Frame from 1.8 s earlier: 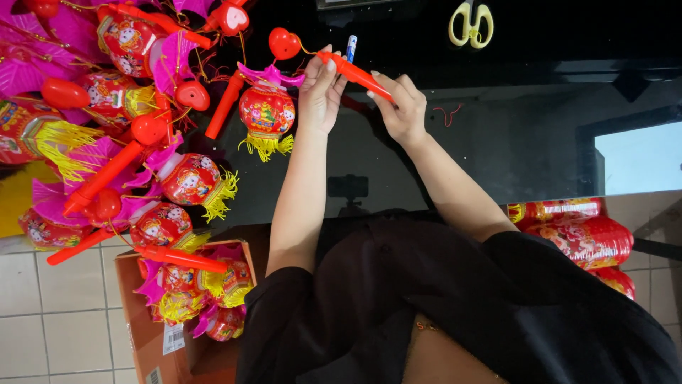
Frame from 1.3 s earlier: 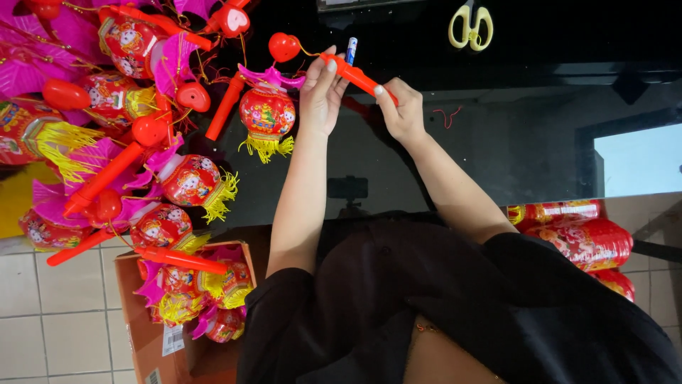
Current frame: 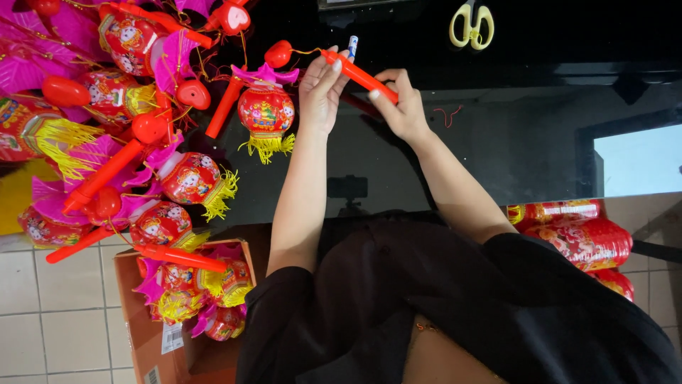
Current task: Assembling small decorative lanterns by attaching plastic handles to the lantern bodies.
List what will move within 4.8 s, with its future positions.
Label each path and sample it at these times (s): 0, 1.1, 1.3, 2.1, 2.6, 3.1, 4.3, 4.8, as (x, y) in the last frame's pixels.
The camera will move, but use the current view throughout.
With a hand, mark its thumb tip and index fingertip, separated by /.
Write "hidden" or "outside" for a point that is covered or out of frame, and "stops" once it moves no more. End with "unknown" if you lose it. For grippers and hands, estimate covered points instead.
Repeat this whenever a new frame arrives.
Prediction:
red lantern with pink roof and yellow tassel: (265, 109) (265, 109) (265, 109) (265, 109) (301, 201) (231, 342) hidden hidden
red plastic lantern handle: (359, 76) (361, 76) (354, 74) (361, 99) (350, 177) (225, 314) hidden hidden
left hand: (338, 67)/(334, 51) (338, 67)/(335, 49) (339, 67)/(336, 50) (359, 105)/(356, 80) (303, 288)/(257, 252) (223, 348)/(205, 365) (311, 143)/(281, 128) (300, 127)/(262, 113)
right hand: (373, 94)/(381, 84) (370, 94)/(380, 82) (375, 89)/(375, 96) (361, 118)/(363, 114) (365, 182)/(329, 175) (222, 326)/(217, 325) unknown

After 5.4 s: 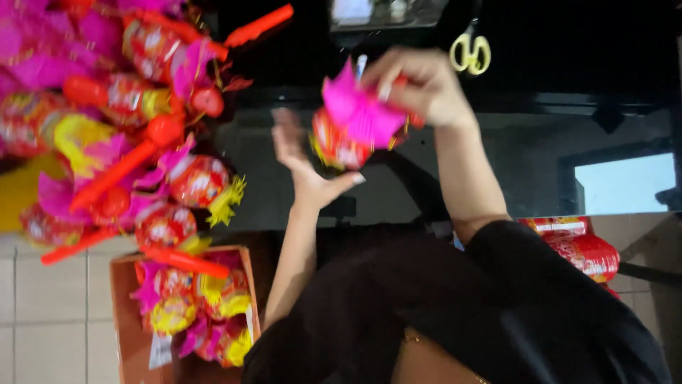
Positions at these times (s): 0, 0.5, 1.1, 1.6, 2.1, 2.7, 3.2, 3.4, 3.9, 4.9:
red lantern with pink roof and yellow tassel: (350, 128) (374, 119) (378, 115) (370, 120) (377, 92) (430, 113) (422, 101) (424, 105) (429, 111) (380, 106)
red plastic lantern handle: (217, 131) (217, 131) (217, 131) (460, 67) hidden hidden hidden hidden hidden hidden
left hand: (363, 178)/(283, 132) (375, 159)/(367, 143) (354, 145)/(344, 85) (380, 156)/(378, 129) (373, 121)/(365, 106) (405, 104)/(401, 73) (409, 104)/(408, 56) (400, 103)/(410, 68) (394, 98)/(395, 92) (386, 150)/(380, 91)
right hand: (373, 93)/(379, 93) (405, 72)/(400, 77) (405, 74)/(402, 76) (384, 76)/(381, 80) (428, 50)/(422, 55) (479, 65)/(467, 66) (468, 70)/(459, 69) (455, 79)/(446, 77) (466, 75)/(454, 75) (496, 62)/(502, 31)

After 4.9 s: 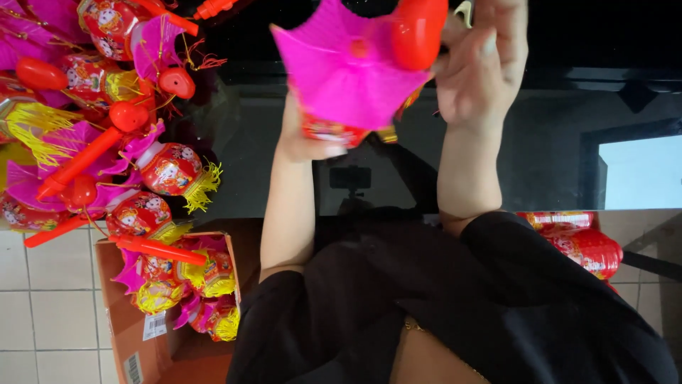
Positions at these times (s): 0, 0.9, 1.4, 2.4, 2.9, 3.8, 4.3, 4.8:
red lantern with pink roof and yellow tassel: (341, 91) (318, 72) (299, 60) (357, 76) (369, 41) (379, 42) (358, 60) (341, 53)
red plastic lantern handle: hidden hidden hidden hidden (380, 94) (399, 80) (384, 91) (365, 97)
left hand: (349, 141)/(340, 73) (326, 104)/(304, 45) (326, 95)/(278, 38) (375, 135)/(367, 87) (333, 113)/(338, 111) (347, 118)/(364, 110) (370, 98)/(319, 32) (323, 119)/(312, 87)
right hand: (473, 39)/outside (412, 53)/(424, 6) (359, 83)/(369, 68) (377, 58)/(376, 9) (410, 17)/outside (425, 15)/outside (382, 39)/(405, 5) (353, 39)/outside

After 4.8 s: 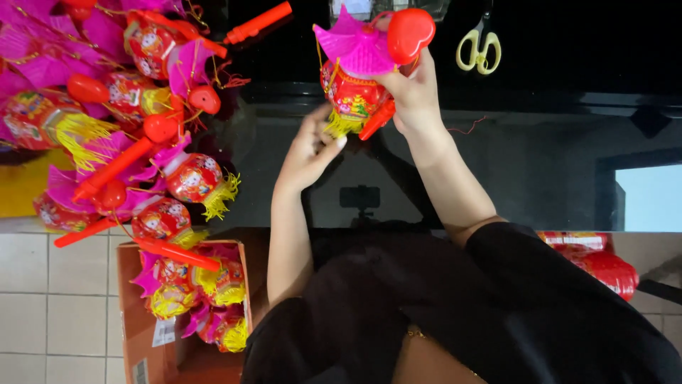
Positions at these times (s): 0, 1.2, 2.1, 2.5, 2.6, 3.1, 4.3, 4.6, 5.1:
red lantern with pink roof and yellow tassel: (357, 80) (331, 109) (334, 89) (275, 77) (281, 82) (295, 120) (269, 105) stops
red plastic lantern handle: (378, 119) (377, 137) (374, 132) (367, 106) (384, 110) (386, 112) (358, 109) stops
left hand: (338, 139)/(329, 110) (340, 140)/(334, 158) (354, 126)/(322, 73) (282, 107)/(251, 72) (282, 110)/(255, 78) (318, 130)/(260, 122) (333, 96)/(340, 89) (327, 93)/(334, 88) (327, 92)/(334, 88)
right hand: (369, 68)/(379, 34) (342, 100)/(351, 60) (357, 90)/(367, 38) (348, 122)/(360, 87) (369, 121)/(383, 102) (398, 101)/(374, 104) (390, 116)/(381, 123) (376, 123)/(383, 113) (379, 119)/(382, 109)

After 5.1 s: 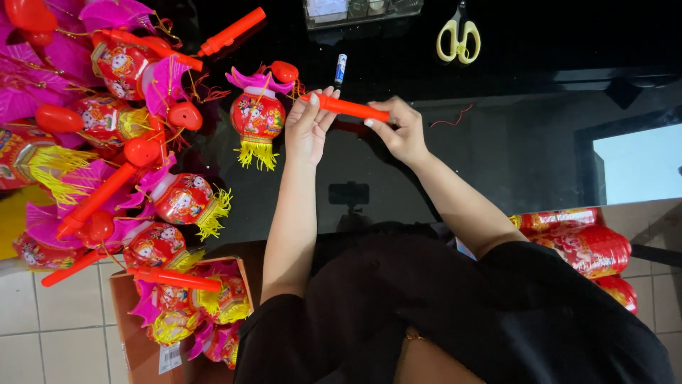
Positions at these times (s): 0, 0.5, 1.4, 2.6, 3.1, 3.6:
red plastic lantern handle: (347, 108) (349, 111) (327, 124) (324, 115) (339, 97) (330, 120)
left hand: (315, 96)/(321, 91) (315, 96)/(321, 93) (323, 101)/(323, 106) (308, 91)/(323, 99) (306, 89)/(319, 87) (295, 93)/(309, 96)
right hand: (370, 119)/(371, 109) (364, 122)/(361, 108) (352, 80)/(360, 64) (325, 117)/(325, 81) (348, 112)/(344, 89) (330, 130)/(326, 114)

